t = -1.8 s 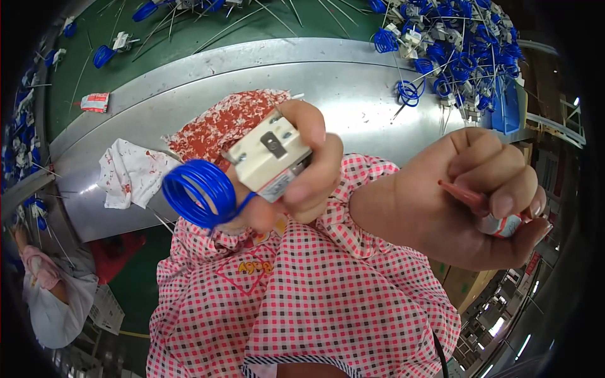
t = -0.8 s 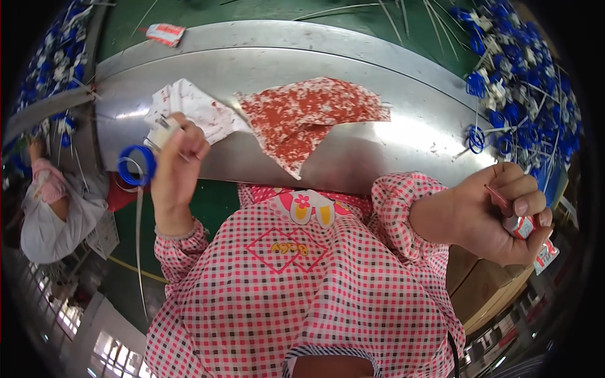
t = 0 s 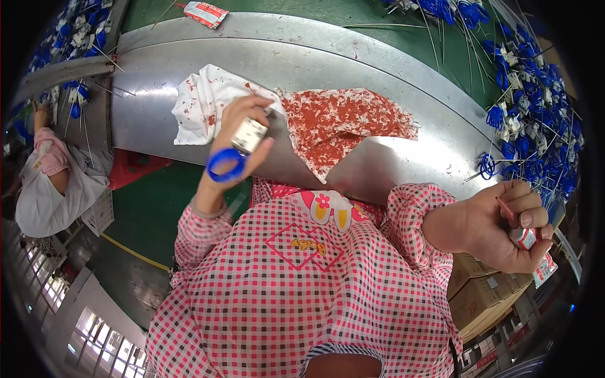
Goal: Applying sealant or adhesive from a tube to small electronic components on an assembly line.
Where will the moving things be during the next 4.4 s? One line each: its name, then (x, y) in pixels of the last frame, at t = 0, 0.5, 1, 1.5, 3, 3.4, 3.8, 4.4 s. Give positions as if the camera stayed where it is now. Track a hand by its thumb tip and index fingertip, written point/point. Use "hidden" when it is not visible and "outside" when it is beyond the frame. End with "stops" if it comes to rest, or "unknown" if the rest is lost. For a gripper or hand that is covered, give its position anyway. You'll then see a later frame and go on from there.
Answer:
red and white sealant tube: (525, 237) (524, 247) (522, 260) (489, 311) (479, 319) (481, 317) (481, 318) (482, 309)
white thermostat with blue coil: (247, 138) (280, 155) (314, 131) (406, 248) (414, 261) (414, 263) (412, 264) (404, 258)
left hand: (269, 145)/(268, 125) (273, 158)/(284, 131) (348, 156)/(358, 116) (419, 286)/(433, 252) (411, 304)/(443, 266) (414, 303)/(440, 269) (408, 304)/(444, 268) (400, 289)/(438, 261)

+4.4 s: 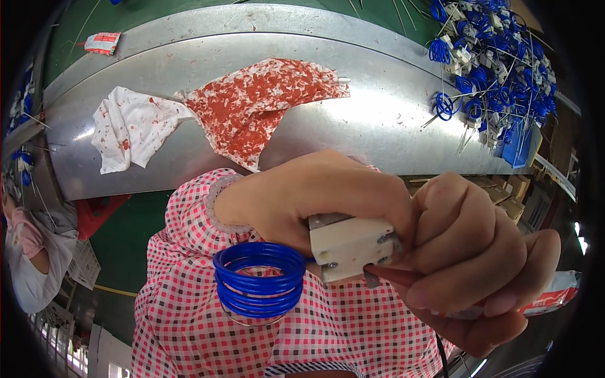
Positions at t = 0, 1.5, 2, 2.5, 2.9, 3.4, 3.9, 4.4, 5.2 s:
red and white sealant tube: (468, 311) (520, 219) (521, 221) (541, 217) (550, 200) (540, 269) (534, 262) (537, 158) (281, 144)
white thermostat with blue coil: hidden hidden hidden hidden hidden hidden hidden (342, 48) (163, 119)
right hand: (498, 349)/(496, 300) (527, 209)/(523, 195) (531, 207)/(524, 198) (552, 201)/(541, 187) (559, 174)/(548, 161) (556, 259)/(552, 244) (548, 251)/(548, 243) (560, 158)/(552, 138) (256, 122)/(258, 99)

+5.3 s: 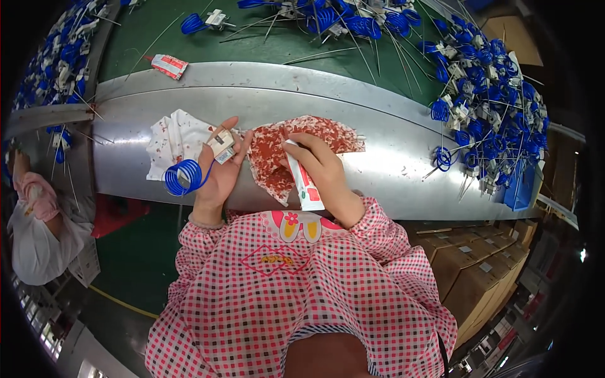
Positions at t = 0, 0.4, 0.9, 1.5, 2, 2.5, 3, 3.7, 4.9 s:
red and white sealant tube: (303, 180) (355, 144) (474, 222) (454, 253) (415, 149) (332, 185) (337, 194) (337, 207) (468, 225)
white thermostat with blue coil: (220, 147) (226, 150) (344, 200) (372, 227) (259, 140) (276, 139) (276, 135) (277, 135) (375, 218)
left hand: (205, 140)/(234, 117) (217, 148)/(242, 122) (351, 229)/(369, 189) (365, 252)/(394, 226) (283, 144)/(278, 124) (291, 145)/(288, 127) (292, 140)/(288, 125) (293, 139)/(288, 125) (382, 244)/(397, 209)
right hand: (289, 163)/(291, 146) (326, 138)/(332, 128) (505, 234)/(490, 200) (489, 281)/(466, 248) (403, 130)/(396, 124) (325, 165)/(312, 150) (334, 175)/(320, 157) (336, 187)/(330, 177) (500, 243)/(497, 198)

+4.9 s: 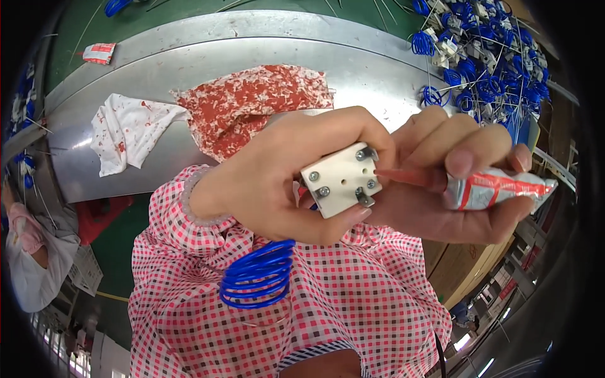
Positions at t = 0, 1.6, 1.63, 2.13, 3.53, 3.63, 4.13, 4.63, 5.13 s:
red and white sealant tube: (484, 189) (462, 286) (463, 286) (483, 267) (527, 172) (515, 177) (503, 208) (503, 183) (504, 175)
white thermostat with blue coil: (340, 181) (341, 214) (342, 214) (337, 215) (325, 157) (342, 135) hidden hidden hidden
left hand: (357, 218)/(374, 165) (342, 238)/(373, 212) (343, 240)/(372, 214) (338, 258)/(366, 216) (346, 206)/(371, 156) (362, 186)/(382, 132) unknown
right hand: (526, 218)/(531, 153) (479, 320)/(521, 260) (480, 320)/(522, 261) (502, 300)/(525, 236) (529, 208)/(540, 148) (517, 203)/(527, 152) (509, 210)/(509, 194) (511, 180)/(506, 166) (511, 171)/(506, 157)

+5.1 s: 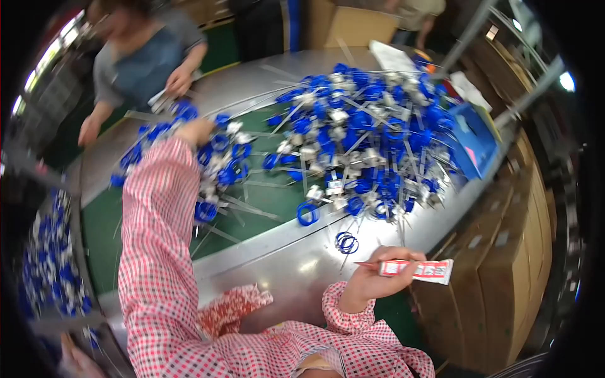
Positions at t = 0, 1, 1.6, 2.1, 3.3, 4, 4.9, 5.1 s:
red and white sealant tube: (412, 270) (407, 274) (406, 266) (410, 274) (409, 284) (366, 300) (374, 286) (374, 279)
white thermostat with blue coil: hidden hidden hidden hidden hidden (171, 298) (153, 303) (166, 295)
left hand: (200, 134)/(207, 129) (187, 149)/(203, 130) (227, 150)/(232, 136) (225, 165)/(236, 158) (197, 153)/(194, 133) (157, 289)/(159, 289) (140, 307)/(145, 296) (148, 296)/(158, 288)
right hand: (417, 261)/(410, 250) (413, 263)/(404, 252) (412, 256)/(402, 246) (416, 264)/(411, 252) (417, 273)/(408, 263) (368, 291)/(361, 276) (367, 272)/(350, 272) (365, 264)/(348, 265)

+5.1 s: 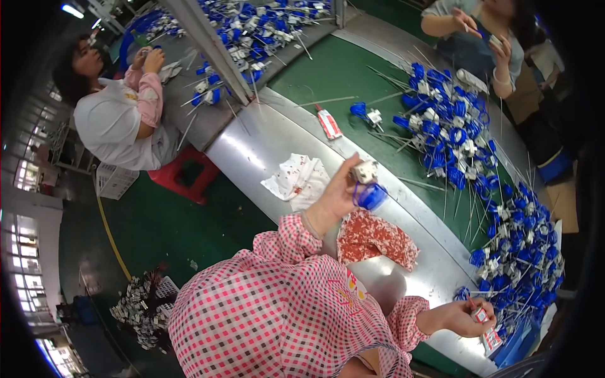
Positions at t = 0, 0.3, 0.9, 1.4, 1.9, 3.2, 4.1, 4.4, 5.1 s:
red and white sealant tube: (486, 331) (490, 330) (489, 332) (489, 331) (490, 337) (465, 340) (458, 333) (459, 323) (460, 280)
white thermostat with blue coil: (365, 174) (379, 175) (201, 12) (342, 130) (397, 183) (423, 304) (426, 301) (425, 291) (405, 277)
left hand: (353, 155)/(364, 162) (360, 150)/(378, 158) (187, 17)/(193, 7) (321, 116)/(348, 113) (386, 190)/(404, 167) (433, 319)/(445, 298) (430, 322)/(448, 292) (427, 318)/(445, 284) (408, 301)/(426, 271)
right hand: (494, 319)/(488, 310) (499, 322)/(491, 310) (496, 326)/(490, 313) (497, 324)/(490, 315) (499, 327)/(493, 316) (483, 356)/(471, 335) (477, 356)/(477, 318) (477, 350)/(473, 308) (486, 284)/(482, 256)

